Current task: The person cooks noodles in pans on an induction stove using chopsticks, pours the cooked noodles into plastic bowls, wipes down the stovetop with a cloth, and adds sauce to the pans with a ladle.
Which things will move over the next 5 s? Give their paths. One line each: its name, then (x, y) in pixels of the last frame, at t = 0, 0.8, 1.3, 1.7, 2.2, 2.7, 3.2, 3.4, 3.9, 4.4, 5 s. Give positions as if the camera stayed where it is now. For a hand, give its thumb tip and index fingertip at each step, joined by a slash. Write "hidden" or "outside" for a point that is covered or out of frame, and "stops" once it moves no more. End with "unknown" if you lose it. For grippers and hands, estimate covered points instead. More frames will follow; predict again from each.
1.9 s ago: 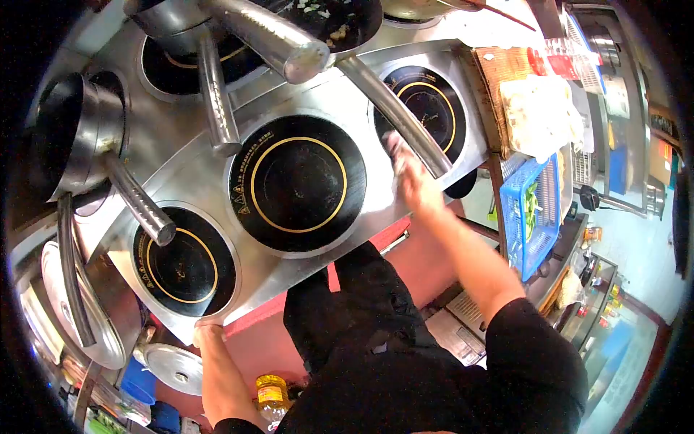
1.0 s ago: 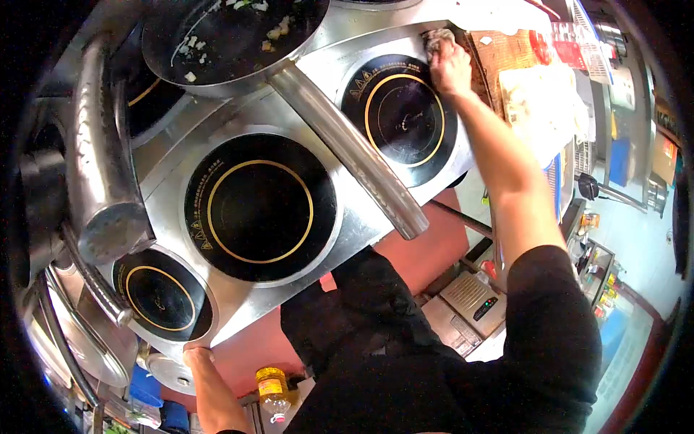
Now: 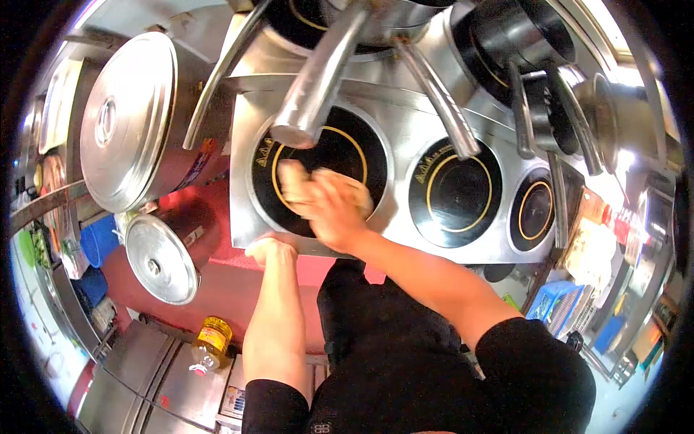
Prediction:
crumpled wiping cloth: (317, 186) (482, 167) (408, 218) (412, 72) (392, 77) (256, 46) (255, 194) (243, 139) (377, 192) (476, 241) (523, 246)
left hand: (254, 248)/(267, 242) (253, 248)/(268, 240) (251, 249)/(269, 243) (252, 249)/(269, 242) (252, 252)/(267, 242) (249, 250)/(266, 240) (251, 247)/(266, 235) (253, 248)/(267, 239) (256, 249)/(267, 239) (262, 230)/(273, 219) (410, 284)/(411, 290)
right hand: (313, 212)/(302, 202) (471, 162)/(477, 152) (415, 229)/(411, 223) (418, 98)/(428, 70) (396, 89)/(393, 62) (261, 90)/(246, 74) (265, 222)/(255, 210) (261, 158)/(251, 150) (467, 196)/(478, 194) (482, 273)/(481, 265) (519, 269)/(531, 257)

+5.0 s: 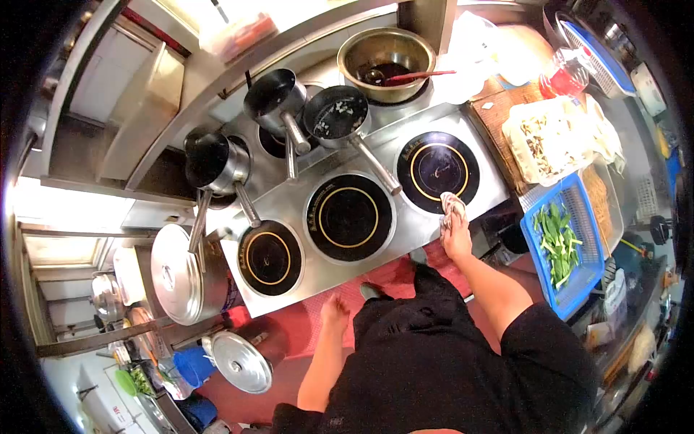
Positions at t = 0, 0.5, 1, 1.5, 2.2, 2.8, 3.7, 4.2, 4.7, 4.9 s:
crumpled wiping cloth: (451, 207) (444, 213) (443, 215) (496, 179) (506, 90) stops
red-handled ladle: (403, 77) (403, 77) (403, 77) (403, 77) (403, 77) (410, 58) (423, 67) (420, 116) (424, 125) (422, 79)
steel saucepan with chopped onion: (335, 114) (335, 114) (335, 114) (335, 114) (335, 114) (352, 135) (392, 139) (391, 137) (387, 141) (392, 148)
left hand: (335, 294)/(336, 297) (319, 73)/(330, 69) (349, 115)/(339, 110) (366, 222)/(363, 217) (380, 163)/(388, 165) (407, 192)/(401, 189) (422, 216)/(417, 210) (421, 217)/(415, 212) (412, 223)/(407, 215) (405, 234)/(400, 228)
right hand: (448, 229)/(453, 211) (455, 233)/(457, 213) (461, 229)/(461, 212) (514, 166)/(520, 149) (442, 82)/(446, 65) (423, 53)/(417, 57) (459, 49)/(449, 56) (479, 119)/(467, 120) (489, 96)/(478, 104) (497, 62)/(483, 68)

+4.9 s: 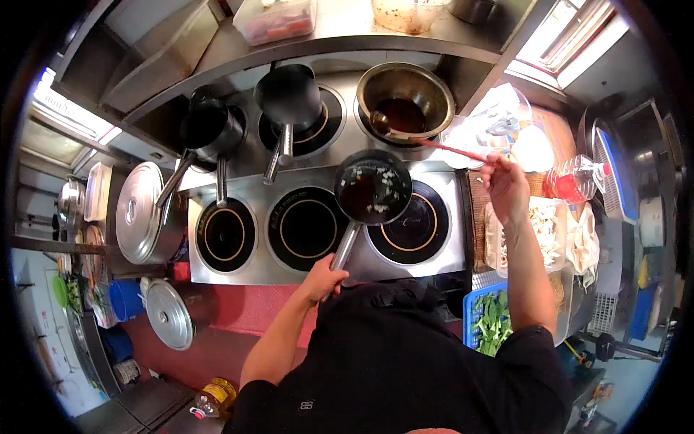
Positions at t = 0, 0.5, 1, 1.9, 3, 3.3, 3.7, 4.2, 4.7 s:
red-handled ladle: (425, 142) (428, 116) (414, 127) (427, 125) (382, 196) (404, 133) (427, 111) (414, 127) (427, 126)
steel saucepan with chopped onion: (373, 187) (395, 218) stops
dark steel saucepan: (288, 94) (288, 94) (288, 94) (319, 121) (347, 191) (327, 206) (306, 225) stops
left hand: (348, 273)/(345, 266) (364, 275)/(363, 269) (301, 161)/(291, 144) (326, 220)/(322, 213) (333, 282)/(333, 263) (313, 291)/(313, 274) (300, 299)/(300, 286) (265, 169)/(273, 173) (306, 189)/(304, 192)
right hand: (504, 158)/(488, 158) (451, 117)/(441, 119) (449, 120)/(437, 124) (470, 123)/(458, 126) (445, 192)/(432, 197) (481, 147)/(466, 147) (453, 117)/(443, 117) (440, 122)/(430, 127) (469, 125)/(457, 128)

